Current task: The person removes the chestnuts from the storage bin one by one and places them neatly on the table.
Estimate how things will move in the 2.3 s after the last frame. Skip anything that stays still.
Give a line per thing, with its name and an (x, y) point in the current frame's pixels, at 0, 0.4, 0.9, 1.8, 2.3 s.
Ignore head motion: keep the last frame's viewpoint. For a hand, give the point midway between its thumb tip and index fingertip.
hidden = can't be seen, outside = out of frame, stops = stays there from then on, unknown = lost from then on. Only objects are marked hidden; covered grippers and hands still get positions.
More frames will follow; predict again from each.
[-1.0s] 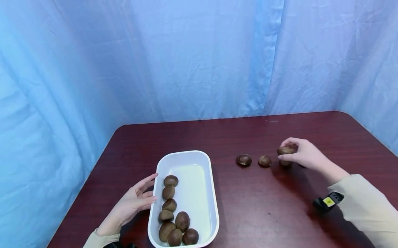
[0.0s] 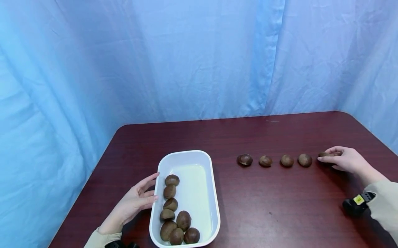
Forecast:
right hand: (322, 157) (321, 157) (325, 158) (320, 151) (283, 153)

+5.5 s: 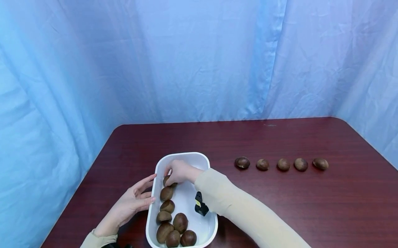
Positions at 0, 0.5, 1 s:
brown chestnut: (169, 181) (171, 178) (170, 173)
right hand: (170, 181) (170, 179) (167, 172)

